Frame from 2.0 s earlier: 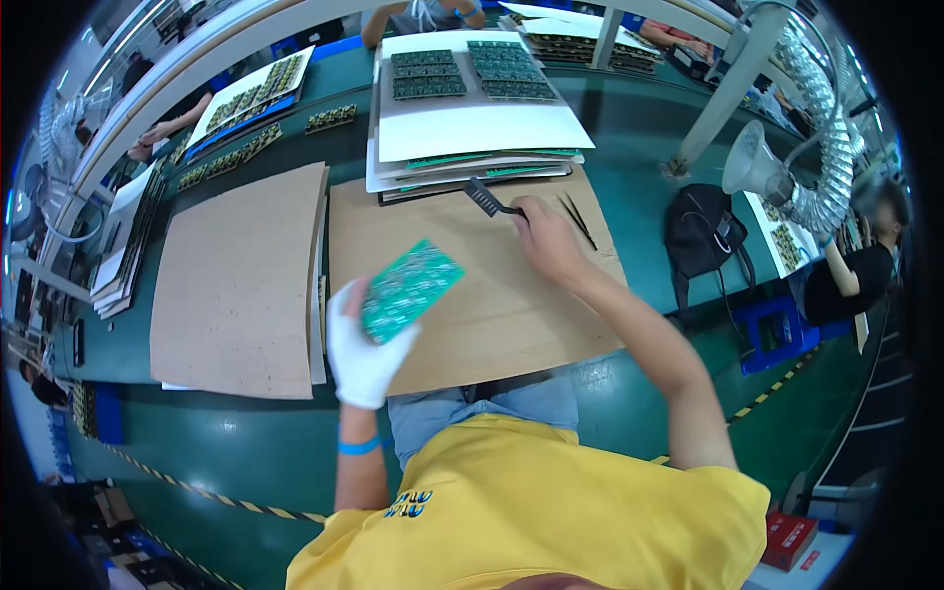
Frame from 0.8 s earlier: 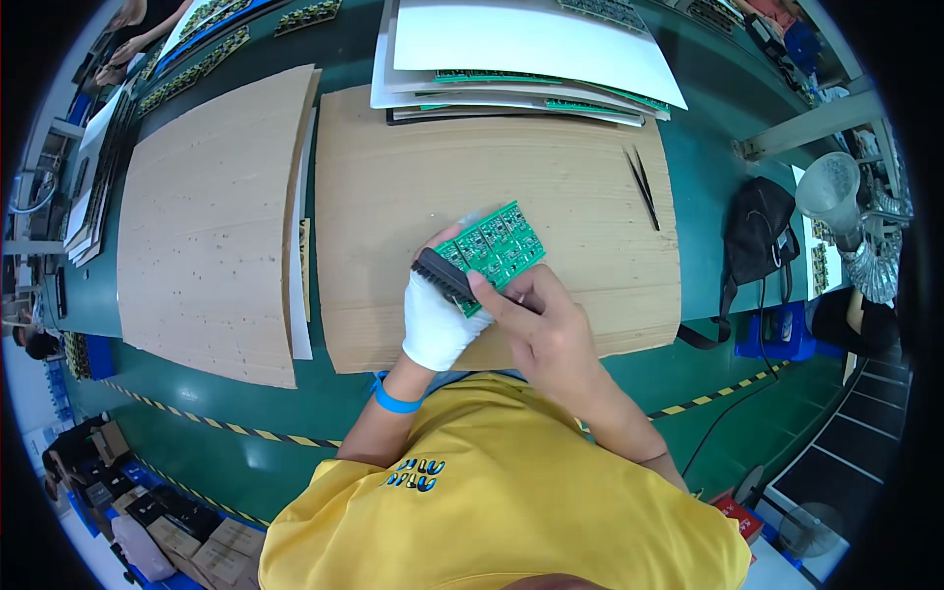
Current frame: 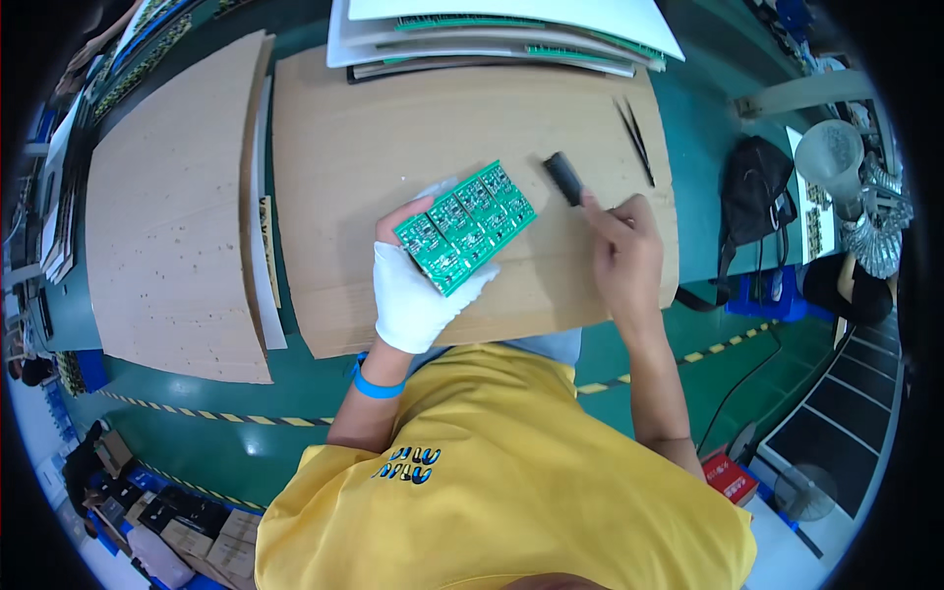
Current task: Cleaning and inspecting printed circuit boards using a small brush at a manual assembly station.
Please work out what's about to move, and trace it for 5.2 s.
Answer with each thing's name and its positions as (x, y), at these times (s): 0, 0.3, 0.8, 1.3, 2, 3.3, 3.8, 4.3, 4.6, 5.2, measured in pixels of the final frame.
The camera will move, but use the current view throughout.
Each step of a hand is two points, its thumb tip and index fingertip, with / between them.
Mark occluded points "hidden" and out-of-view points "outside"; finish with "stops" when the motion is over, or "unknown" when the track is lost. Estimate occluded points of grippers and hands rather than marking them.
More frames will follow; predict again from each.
green circuit board panel: (465, 227) (452, 233) (475, 204) (474, 204) (531, 99) outside stops
small black brush: (580, 198) (555, 178) (545, 170) stops
speckled brown cardboard sheet: (174, 214) (174, 214) (174, 214) (174, 214) (174, 214) (174, 214) (160, 226) (141, 238) (120, 248) (74, 333)
left hand: (497, 277)/(428, 200) (480, 297)/(403, 198) (417, 225)/(429, 211) (414, 224)/(425, 207) (442, 247)/(439, 225) (169, 331)/(143, 342) (185, 310)/(180, 319) (166, 326)/(144, 348) (161, 361)/(140, 358) (102, 400)/(101, 396)
right hand: (603, 224)/(586, 192) (569, 206)/(561, 160) (525, 219)/(523, 179) (558, 196)/(525, 180) (599, 136)/(533, 140) (433, 164)/(428, 157) stops

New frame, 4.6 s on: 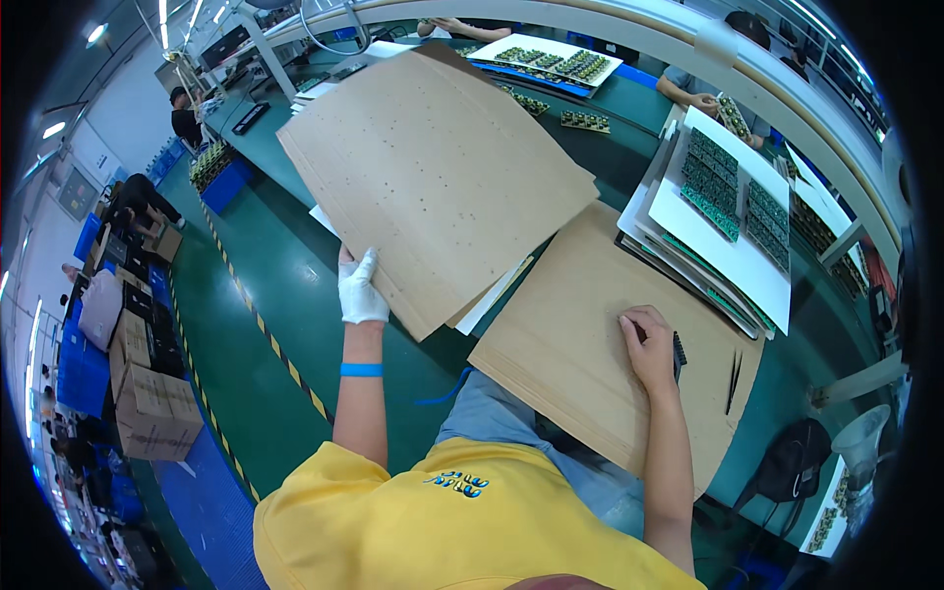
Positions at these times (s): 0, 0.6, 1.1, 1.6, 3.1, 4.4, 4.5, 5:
speckled brown cardboard sheet: (431, 174) (289, 156) (295, 163) (291, 168) (283, 156) (291, 179) (289, 180) (307, 171)
left hand: (370, 249)/(352, 230) (248, 206)/(247, 204) (259, 206)/(256, 206) (258, 211)/(254, 211) (259, 259)/(268, 257) (252, 216)/(249, 216) (250, 215)/(247, 215) (287, 214)/(283, 220)

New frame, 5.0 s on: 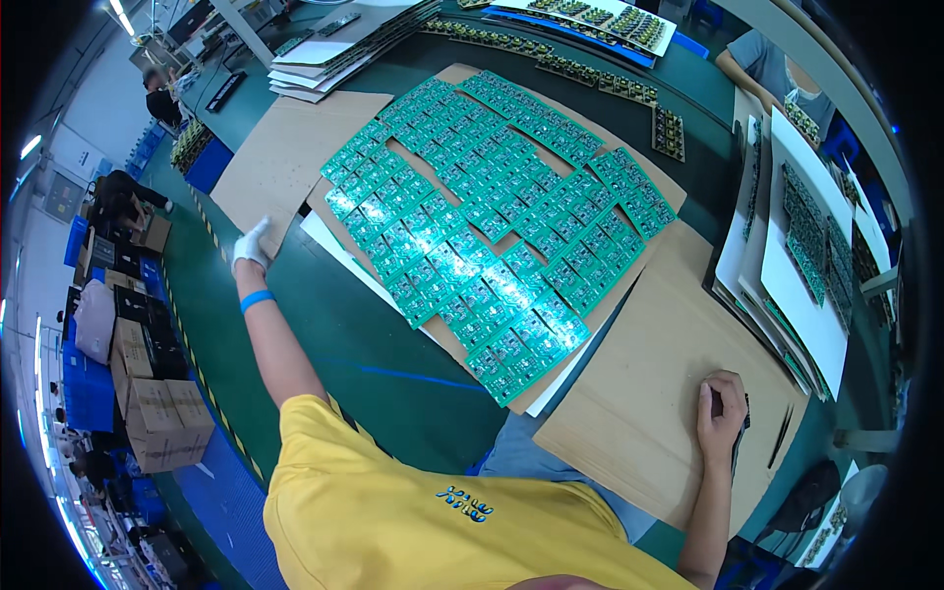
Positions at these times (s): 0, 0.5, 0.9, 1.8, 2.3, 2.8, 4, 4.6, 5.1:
small black brush: (745, 423) (745, 423) (745, 423) (745, 423) (745, 423) (734, 426) (690, 471) (669, 485) (691, 464)
green circuit board panel: (357, 181) (357, 181) (357, 181) (346, 167) (342, 164) (399, 198) (704, 440) stops
left hand: (267, 214)/(263, 217) (275, 220)/(245, 219) (273, 227)/(246, 221) (346, 187)/(318, 183) (336, 166)/(323, 154) (359, 219)/(346, 178) (690, 482)/(703, 414) (688, 479)/(706, 418) (685, 482)/(707, 425)
right hand: (708, 388)/(710, 388) (708, 387)/(711, 387) (706, 387)/(709, 387) (701, 384)/(704, 384) (701, 391)/(706, 386) (730, 444)/(739, 442) (692, 491)/(707, 466) (710, 474)/(719, 453) (715, 481)/(722, 460)

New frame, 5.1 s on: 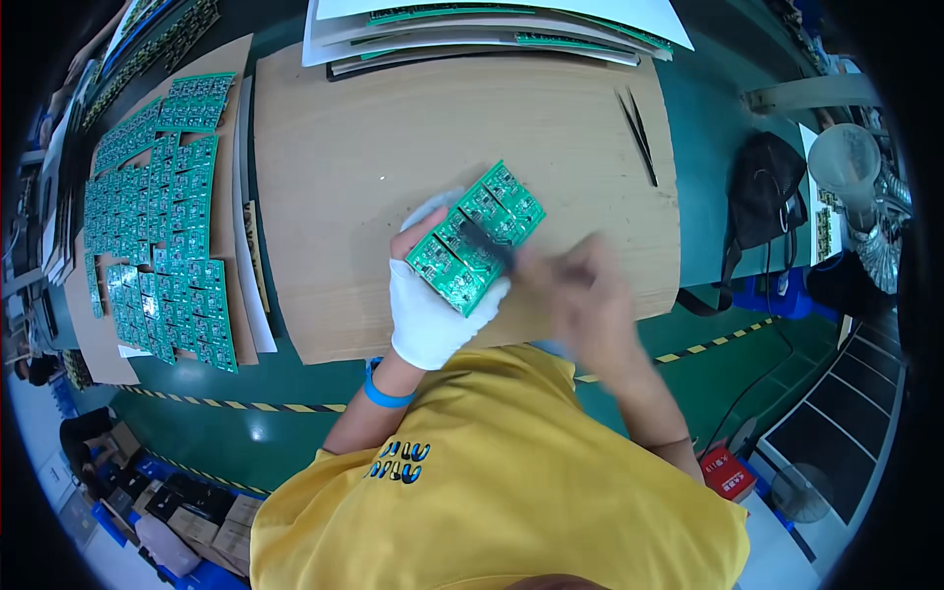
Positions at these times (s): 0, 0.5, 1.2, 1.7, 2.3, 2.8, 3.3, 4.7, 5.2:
small black brush: (513, 261) (582, 174) (580, 183) stops
green circuit board panel: (475, 237) (451, 244) (461, 263) (473, 216) (469, 228) (562, 164) outside outside outside
left hand: (509, 293)/(450, 218) (468, 296)/(409, 199) (452, 313)/(420, 208) (425, 237)/(442, 207) (425, 248)/(435, 207) (462, 278)/(468, 233) (508, 43)/outside (497, 50)/(491, 1) (505, 51)/outside
right hand: (574, 257)/(554, 229) (590, 201)/(595, 164) (486, 290)/(526, 191) (570, 220)/(534, 205) (601, 210)/(541, 206) (613, 200)/(564, 154) (618, 1)/outside outside outside

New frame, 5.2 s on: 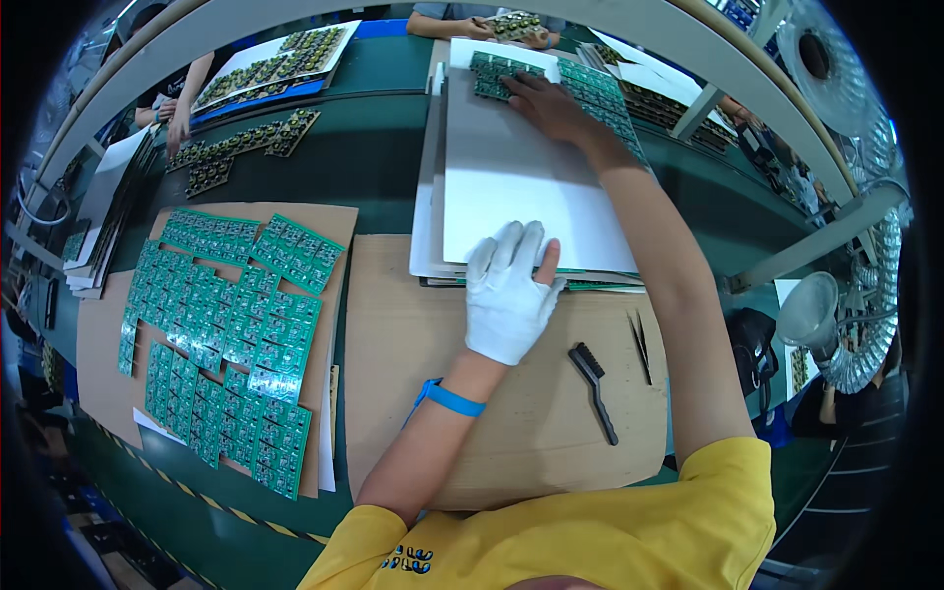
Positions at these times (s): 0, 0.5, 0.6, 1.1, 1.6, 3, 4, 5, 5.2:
green circuit board panel: (510, 93) (506, 119) (506, 119) (506, 119) (506, 119) hidden hidden hidden hidden
small black brush: (596, 389) (596, 389) (596, 389) (596, 389) (600, 378) (503, 454) (578, 398) stops
green circuit board panel: (280, 445) (280, 445) (280, 445) (280, 445) (288, 449) (510, 426) (504, 435) (514, 406) (514, 405)
small batch of green circuit boards: (506, 69) (502, 98) (502, 98) (502, 98) (502, 98) hidden hidden hidden hidden
left hand: (553, 285)/(554, 244) (559, 281)/(551, 248) (569, 278)/(563, 245) (330, 473)/(266, 460) (313, 475)/(249, 465) (530, 454)/(484, 399) (510, 477)/(475, 400) (457, 417)/(494, 407) (457, 417)/(496, 405)
right hand: (509, 101)/(503, 78) (462, 575)/outside outside outside (594, 388)/(606, 369) (560, 423)/(543, 407) (522, 454)/(562, 381) (560, 412)/(554, 387) (562, 411)/(554, 387)

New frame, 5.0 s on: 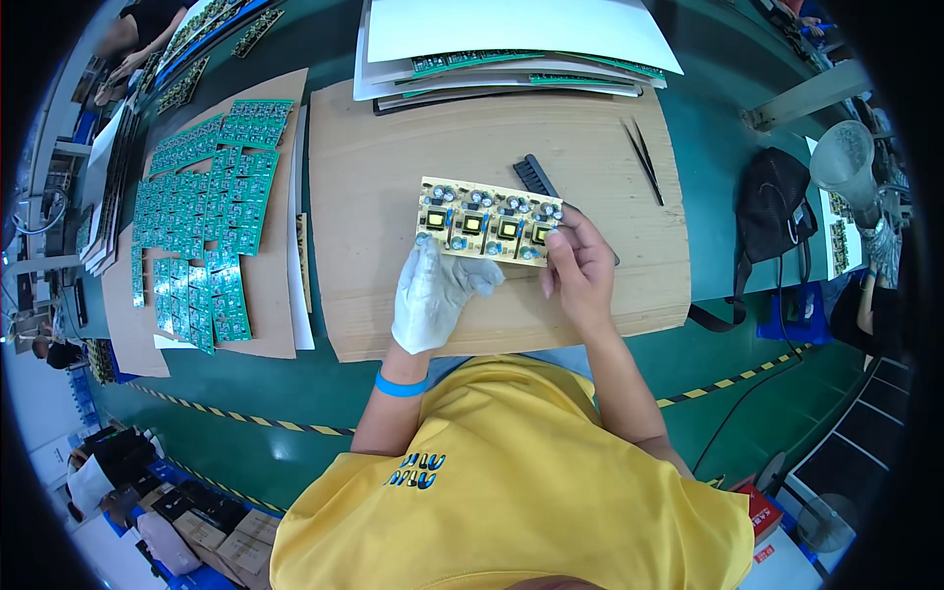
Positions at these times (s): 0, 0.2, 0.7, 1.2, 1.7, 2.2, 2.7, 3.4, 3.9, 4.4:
green circuit board panel: (490, 221) (489, 221) (489, 220) (479, 214) (475, 216) (474, 227) (464, 209) (447, 215) stops
black tweezers: (643, 161) (643, 161) (643, 161) (643, 161) (643, 161) (643, 161) (637, 167) (492, 263) stops
left hand: (420, 236)/(467, 226) (418, 236)/(469, 223) (399, 239)/(469, 219) (395, 234)/(465, 216) (394, 247)/(454, 218) (423, 270)/(459, 224) (403, 247)/(454, 200) (406, 260)/(445, 205) (409, 261)/(433, 213) (407, 263)/(438, 212)
right hand: (550, 230)/(542, 205) (551, 229)/(542, 204) (549, 227)/(540, 203) (806, 379)/(715, 426) (814, 440)/(723, 499) (650, 169)/(661, 164) (638, 180)/(646, 176) (510, 272)/(504, 261) (511, 277)/(498, 258) (515, 281)/(500, 260)

